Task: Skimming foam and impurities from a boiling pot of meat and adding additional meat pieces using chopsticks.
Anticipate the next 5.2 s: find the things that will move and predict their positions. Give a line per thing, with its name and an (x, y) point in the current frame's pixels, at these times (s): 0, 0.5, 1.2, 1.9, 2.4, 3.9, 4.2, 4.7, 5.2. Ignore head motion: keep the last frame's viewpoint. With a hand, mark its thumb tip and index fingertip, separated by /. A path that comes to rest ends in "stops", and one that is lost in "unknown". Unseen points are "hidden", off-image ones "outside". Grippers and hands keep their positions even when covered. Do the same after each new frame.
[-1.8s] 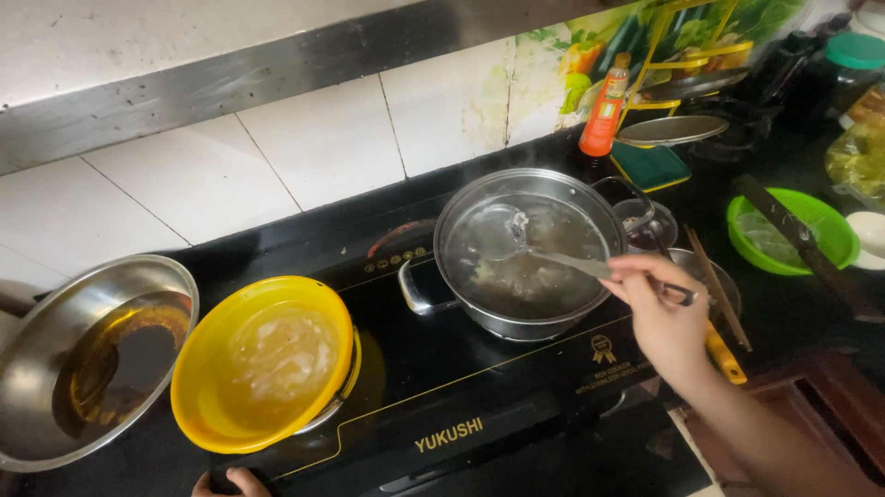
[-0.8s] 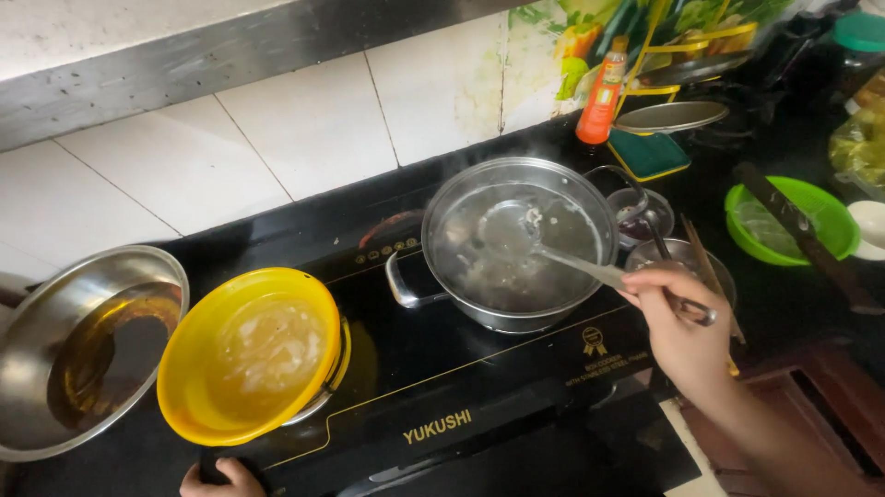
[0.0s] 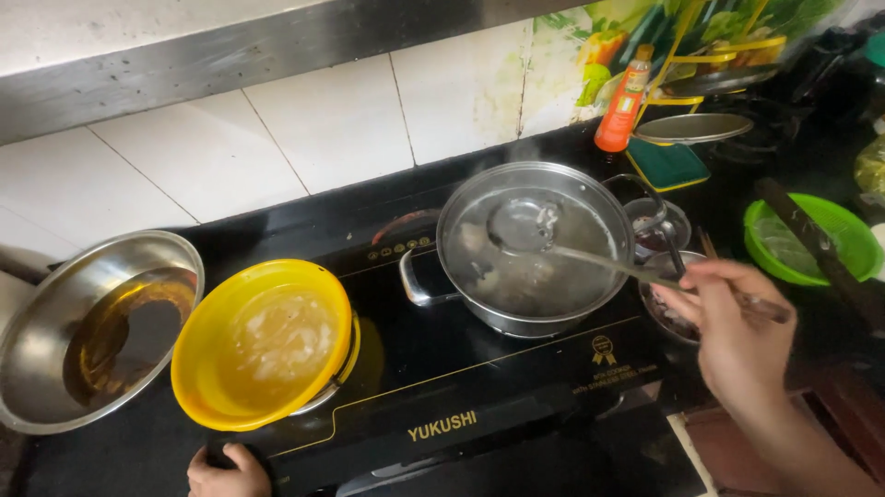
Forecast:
metal mesh skimmer spoon: (611, 264) (626, 260) (297, 346) (297, 354) (274, 322) (641, 267) (651, 271) (659, 271) (634, 266)
right hand: (696, 271)/(688, 277) (713, 267)/(698, 272) (349, 343)/(335, 348) (336, 362)/(326, 369) (323, 409)/(308, 425) (775, 284)/(754, 270) (846, 293)/(744, 327) (769, 296)/(773, 326) (748, 302)/(734, 298)

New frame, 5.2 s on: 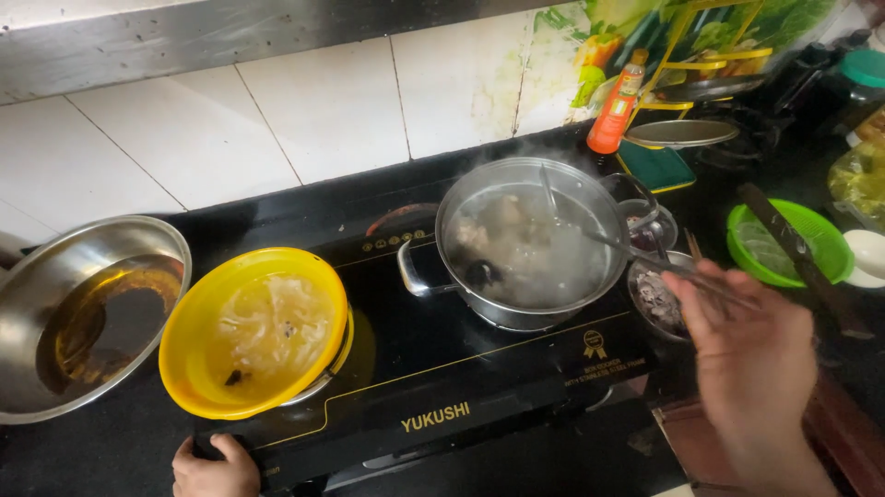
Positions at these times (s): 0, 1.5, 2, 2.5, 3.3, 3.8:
metal mesh skimmer spoon: (639, 257) (620, 277) (620, 268) (621, 259) (589, 254) (563, 253)
right hand: (749, 292)/(735, 288) (675, 309)/(657, 303) (683, 314)/(656, 313) (667, 313)/(639, 306) (611, 310)/(595, 293) (611, 286)/(595, 272)

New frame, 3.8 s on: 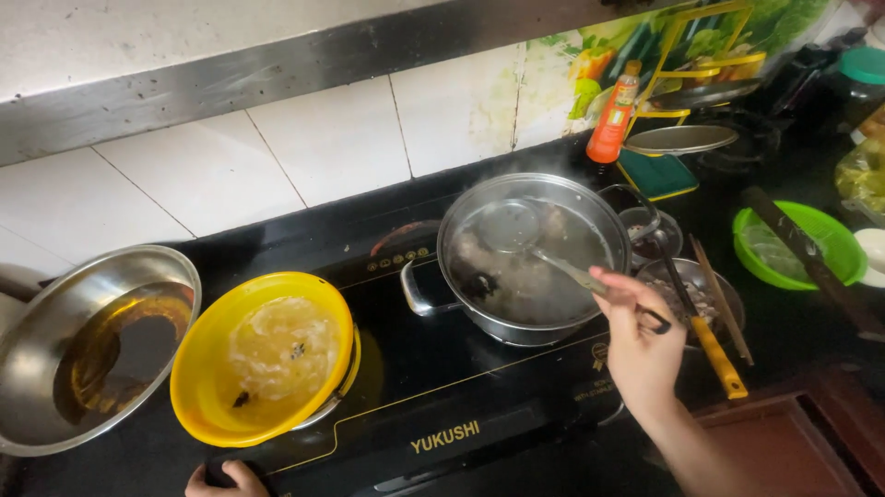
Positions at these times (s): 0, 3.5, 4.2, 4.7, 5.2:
metal mesh skimmer spoon: (564, 266) (613, 264) (316, 354) (310, 361) (290, 346)
right hand: (614, 298)/(598, 284) (704, 297)/(698, 290) (375, 345)/(369, 349) (362, 353)/(353, 359) (338, 412)/(327, 429)

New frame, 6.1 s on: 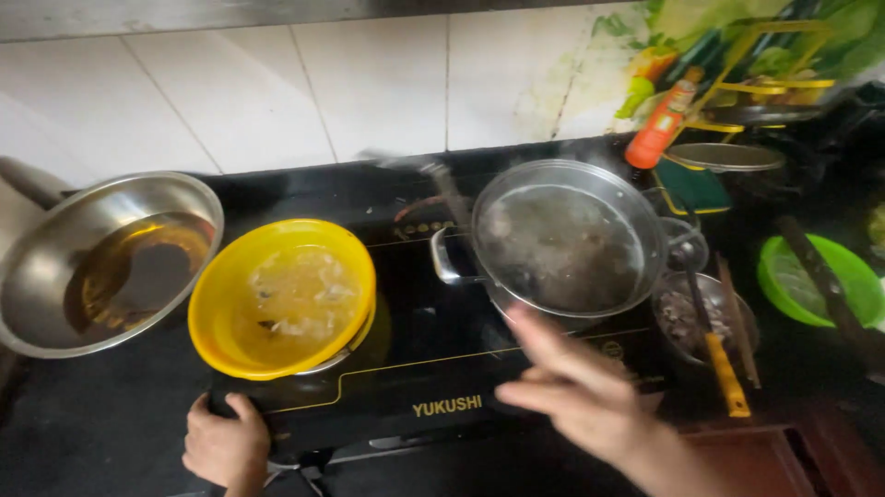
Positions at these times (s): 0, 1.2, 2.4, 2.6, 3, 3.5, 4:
metal mesh skimmer spoon: (467, 232) (653, 236) (607, 244) (583, 236) (583, 193) (593, 218) (613, 240)
right hand: (519, 393)/(501, 388) (697, 259)/(666, 248) (604, 169)/(584, 184) (600, 153)/(570, 170) (650, 146)/(625, 135) (626, 249)/(615, 229) (683, 295)/(644, 286)

